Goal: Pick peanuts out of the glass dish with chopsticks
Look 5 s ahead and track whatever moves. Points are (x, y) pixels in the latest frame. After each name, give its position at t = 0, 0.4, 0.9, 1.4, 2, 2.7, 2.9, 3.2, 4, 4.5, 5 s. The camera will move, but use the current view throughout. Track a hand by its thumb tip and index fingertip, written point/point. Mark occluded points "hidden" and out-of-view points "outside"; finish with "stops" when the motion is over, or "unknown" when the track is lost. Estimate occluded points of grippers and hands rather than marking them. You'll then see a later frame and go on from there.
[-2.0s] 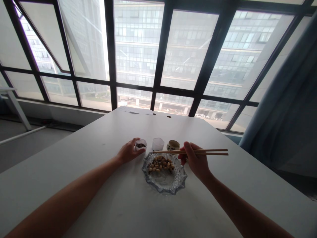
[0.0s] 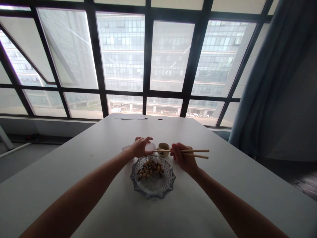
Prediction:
pair of wooden chopsticks: (182, 152) (177, 152) (177, 153) (171, 158) (172, 159) (175, 149) (176, 149) (181, 149) (190, 144) (204, 136) (192, 141)
small brown peanut: hidden hidden hidden hidden hidden (147, 159) (148, 156) (148, 154) (155, 145) (169, 137) hidden
left hand: (153, 153)/(154, 140) (143, 147)/(141, 140) (131, 150)/(130, 145) (132, 152)/(131, 146) (132, 152)/(131, 146) (132, 152)/(131, 146) (132, 153)/(131, 146) (133, 153)/(132, 146) (137, 148)/(134, 137) (169, 154)/(163, 145) (168, 159)/(166, 144)
right hand: (172, 145)/(172, 154) (168, 147)/(171, 158) (166, 149)/(169, 159) (159, 154)/(164, 165) (159, 160)/(166, 171) (171, 139)/(171, 149) (172, 138)/(173, 148) (170, 141)/(170, 151) (180, 134)/(178, 144) (195, 126)/(191, 136) (182, 135)/(184, 145)

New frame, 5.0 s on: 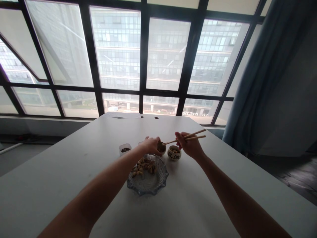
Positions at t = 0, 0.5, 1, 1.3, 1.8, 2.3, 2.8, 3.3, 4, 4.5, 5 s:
pair of wooden chopsticks: (184, 138) (174, 149) (169, 149) (172, 148) (168, 153) (173, 144) (175, 142) (176, 141) (178, 141) (178, 141) (158, 152)
small striped seed: hidden hidden hidden hidden hidden (146, 160) (149, 154) (150, 152) (149, 150) (145, 148) (126, 149)
left hand: (162, 157)/(161, 142) (161, 153)/(157, 145) (129, 142)/(126, 139) (122, 147)/(122, 145) (124, 150)/(123, 146) (125, 151)/(123, 146) (128, 154)/(123, 146) (128, 156)/(124, 146) (128, 157)/(124, 146) (125, 156)/(124, 145) (128, 159)/(126, 146)
right hand: (175, 133)/(177, 142) (163, 144)/(168, 155) (159, 146)/(162, 154) (160, 146)/(165, 155) (155, 154)/(163, 163) (165, 137)/(167, 147) (169, 133)/(171, 143) (171, 132)/(172, 141) (170, 133)/(170, 143) (172, 131)/(171, 141) (147, 146)/(146, 154)

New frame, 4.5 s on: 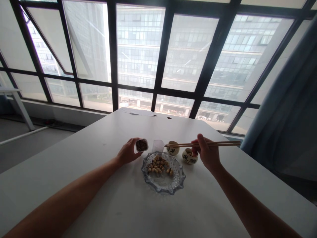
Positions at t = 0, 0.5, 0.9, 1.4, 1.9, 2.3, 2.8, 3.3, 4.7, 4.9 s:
pair of wooden chopsticks: (202, 144) (180, 152) (185, 153) (190, 165) (181, 170) (185, 161) (196, 165) (196, 166) (196, 170) (198, 168)
small striped seed: (165, 146) (147, 145) hidden hidden hidden hidden hidden hidden hidden hidden
right hand: (198, 133)/(193, 143) (169, 145)/(166, 153) (179, 144)/(175, 155) (181, 158)/(179, 166) (168, 166)/(169, 172) (176, 155)/(175, 163) (192, 156)/(191, 163) (194, 156)/(190, 164) (193, 161)/(187, 167) (196, 158)/(189, 165)

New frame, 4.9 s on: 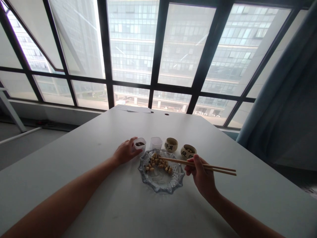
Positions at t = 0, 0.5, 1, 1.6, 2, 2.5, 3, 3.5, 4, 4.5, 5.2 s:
pair of wooden chopsticks: (198, 165) (197, 156) (170, 144) (185, 161) (180, 163) (180, 169) (182, 165) (181, 168) (182, 166) (183, 170) (191, 145)
right hand: (195, 155)/(188, 162) (194, 146)/(187, 153) (165, 138)/(162, 145) (170, 158)/(174, 168) (167, 161)/(171, 168) (165, 165)/(172, 174) (169, 161)/(174, 171) (166, 166)/(177, 176) (168, 162)/(176, 173) (166, 166)/(180, 175) (189, 134)/(186, 144)

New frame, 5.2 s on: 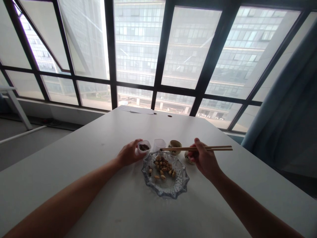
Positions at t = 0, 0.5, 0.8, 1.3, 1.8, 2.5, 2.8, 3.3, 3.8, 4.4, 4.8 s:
pair of wooden chopsticks: (197, 149) (201, 148) (206, 146) (211, 152) (206, 156) (192, 162) (189, 166) (188, 164) (192, 168) (203, 145) (204, 145)
small dark bean: (161, 149) (163, 146) (168, 141) (172, 138) hidden hidden hidden hidden hidden hidden hidden
left hand: (145, 154)/(143, 141) (144, 152)/(140, 138) (159, 146)/(156, 133) (164, 150)/(169, 134) (164, 148)/(164, 133) (147, 144)/(144, 139) (146, 148)/(142, 139) stops
right hand: (195, 138)/(192, 147) (200, 136)/(194, 146) (204, 136)/(198, 144) (201, 143)/(196, 150) (194, 148)/(191, 156) (180, 157)/(185, 169) (174, 163)/(182, 173) (174, 157)/(179, 169) (174, 166)/(185, 177) (197, 135)/(197, 144) (199, 134)/(198, 143)

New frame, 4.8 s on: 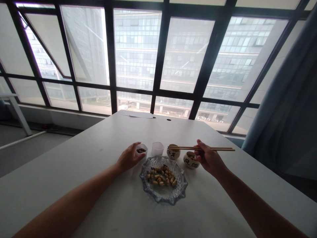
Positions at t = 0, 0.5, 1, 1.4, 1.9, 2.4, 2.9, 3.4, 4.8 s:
pair of wooden chopsticks: (202, 149) (198, 152) (175, 149) (183, 165) (183, 177) (183, 173) (186, 162) (187, 152) (204, 155)
small striped seed: (169, 148) (159, 148) (144, 148) hidden hidden hidden hidden hidden hidden
left hand: (144, 154)/(141, 144) (143, 157)/(143, 142) (144, 157)/(143, 143) (143, 154)/(141, 143) (143, 154)/(140, 143) (143, 154)/(140, 143) (143, 154)/(141, 143) (143, 154)/(140, 143) (158, 152)/(163, 137)
right hand: (196, 138)/(196, 147) (188, 141)/(185, 150) (170, 140)/(165, 148) (172, 158)/(173, 170) (167, 172)/(179, 183) (168, 169)/(180, 180) unknown

